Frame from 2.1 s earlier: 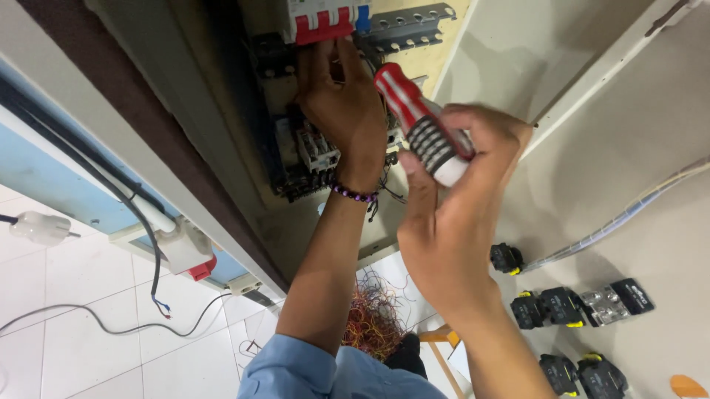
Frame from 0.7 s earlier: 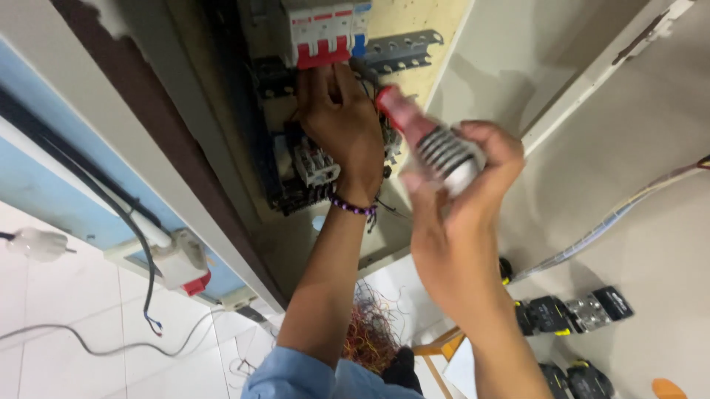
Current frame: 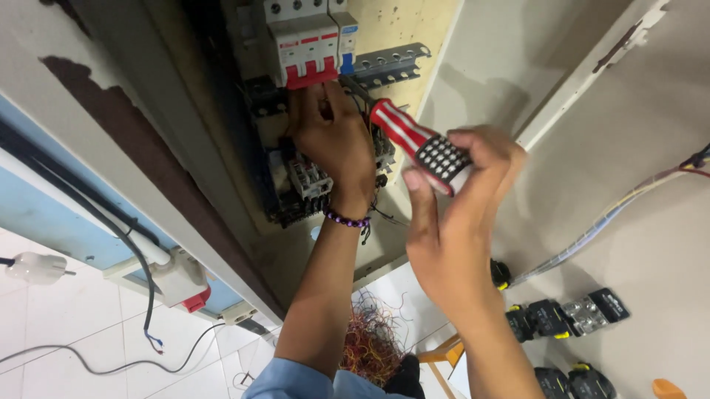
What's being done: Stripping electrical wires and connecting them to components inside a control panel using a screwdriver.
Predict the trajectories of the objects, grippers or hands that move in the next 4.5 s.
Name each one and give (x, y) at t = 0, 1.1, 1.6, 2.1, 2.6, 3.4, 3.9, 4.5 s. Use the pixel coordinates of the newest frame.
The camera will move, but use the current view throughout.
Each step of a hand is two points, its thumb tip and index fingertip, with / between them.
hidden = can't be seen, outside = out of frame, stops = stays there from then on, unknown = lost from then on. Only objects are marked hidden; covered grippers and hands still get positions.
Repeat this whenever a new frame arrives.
stars-and-stripes handled screwdriver: (397, 124) (388, 130) (386, 129) (382, 131) (391, 133) (385, 135) (384, 134) (454, 238)
left hand: (318, 86)/(335, 85) (324, 80)/(330, 73) (322, 82)/(328, 77) (324, 81)/(333, 76) (325, 82)/(330, 69) (327, 81)/(334, 72) (326, 85)/(331, 76) (349, 103)/(354, 97)
right hand: (420, 167)/(454, 146) (400, 171)/(440, 163) (411, 148)/(416, 151) (395, 155)/(396, 146) (419, 147)/(411, 166) (418, 142)/(392, 164) (412, 137)/(383, 154) (466, 270)/(435, 258)

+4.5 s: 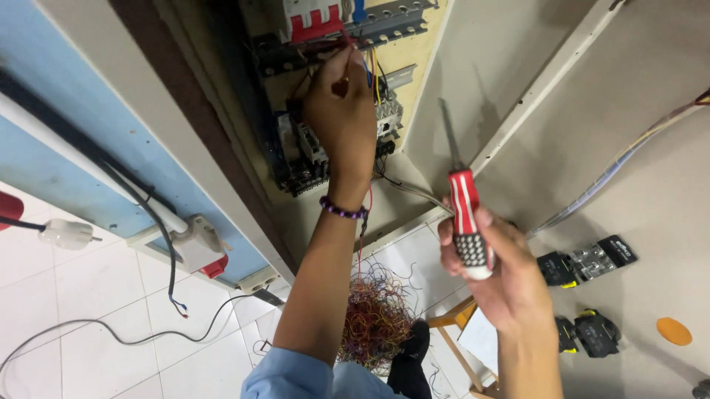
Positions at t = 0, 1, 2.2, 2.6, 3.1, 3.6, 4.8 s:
stars-and-stripes handled screwdriver: (463, 191) (405, 58) (386, 38) (402, 38) (424, 56) (418, 26) (462, 34)
long red wire: (369, 199) (389, 168) (368, 161) (395, 144) (423, 127) (408, 99) (432, 98)
left hand: (354, 58)/(358, 52) (370, 93)/(385, 104) (340, 55)/(348, 49) (336, 46)/(348, 53) (350, 51)/(350, 41) (368, 35)/(370, 51) (371, 36)/(378, 63)
right hand: (475, 221)/(444, 213) (367, 78)/(363, 75) (356, 61)/(352, 70) (371, 40)/(393, 71) (402, 61)/(418, 76) (391, 32)/(429, 54) (443, 35)/(442, 50)

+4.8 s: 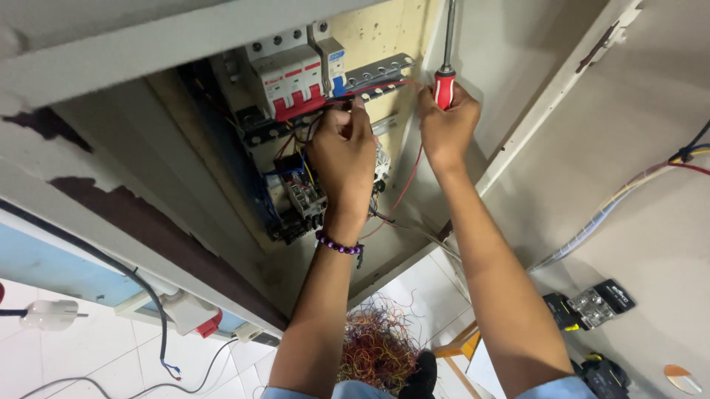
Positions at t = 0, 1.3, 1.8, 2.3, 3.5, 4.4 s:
stars-and-stripes handled screwdriver: (444, 86) (428, 101) (461, 156) (475, 283) outside outside
long red wire: (420, 150) (386, 99) (425, 146) (420, 159) (446, 305) (461, 337)
left hand: (357, 101)/(366, 124) (392, 101)/(398, 104) (423, 152)/(418, 144) (462, 336)/(475, 349) (455, 371)/(460, 372) (464, 351)/(459, 354)
right hand: (426, 88)/(426, 102) (405, 106)/(402, 105) (430, 157)/(430, 165) (454, 274)/(461, 282) outside outside

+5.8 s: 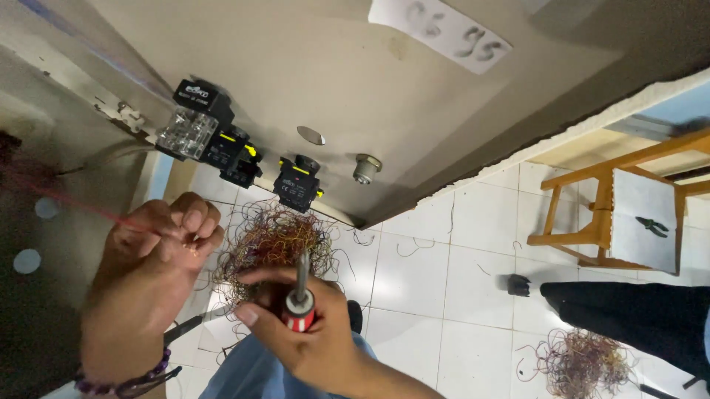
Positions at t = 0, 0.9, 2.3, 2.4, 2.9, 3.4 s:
stars-and-stripes handled screwdriver: (298, 313) (245, 283) (297, 248) (283, 252) (348, 268) (468, 276)
long red wire: (78, 204) (77, 274) outside outside outside outside
left hand: (170, 253)/(177, 238) (196, 317)/(153, 306) (112, 126)/(123, 115) (110, 119)/(118, 100) (126, 109)/(117, 84) (186, 133)/(156, 109)
right hand: (237, 313)/(238, 288) (191, 311)/(195, 303) (266, 253)/(273, 245) (253, 260)/(259, 251) (314, 254)/(314, 267) (453, 224)/(489, 225)

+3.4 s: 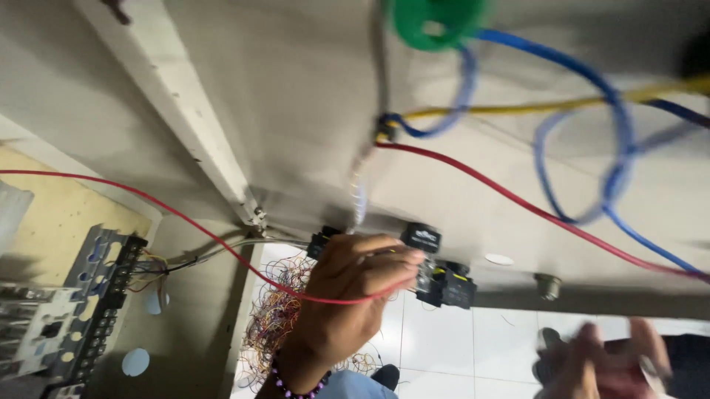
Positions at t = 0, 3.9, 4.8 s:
stars-and-stripes handled screwdriver: (623, 377) hidden (500, 274)
beige control panel door: (472, 155) (472, 155) (418, 234)

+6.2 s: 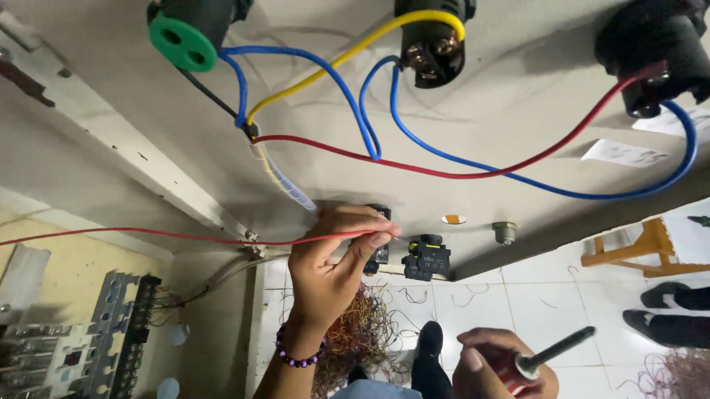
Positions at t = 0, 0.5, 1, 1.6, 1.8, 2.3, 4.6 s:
stars-and-stripes handled screwdriver: (517, 371) (460, 290) (471, 275) (425, 328) (462, 287) (443, 311) hidden
long red wire: (194, 237) (197, 261) (252, 262) (288, 278) (300, 282) (312, 280) hidden
left hand: (387, 234)/(389, 226) (396, 253)/(398, 250) (393, 256)/(397, 257) (382, 258)/(381, 267) (384, 275)/(378, 278) (384, 267)/(378, 282) unknown
right hand: (464, 350)/(461, 344) (411, 262)/(415, 264) (417, 273)/(418, 269) (404, 278)/(409, 276) (412, 279)/(403, 288) (400, 290)/(408, 288) unknown

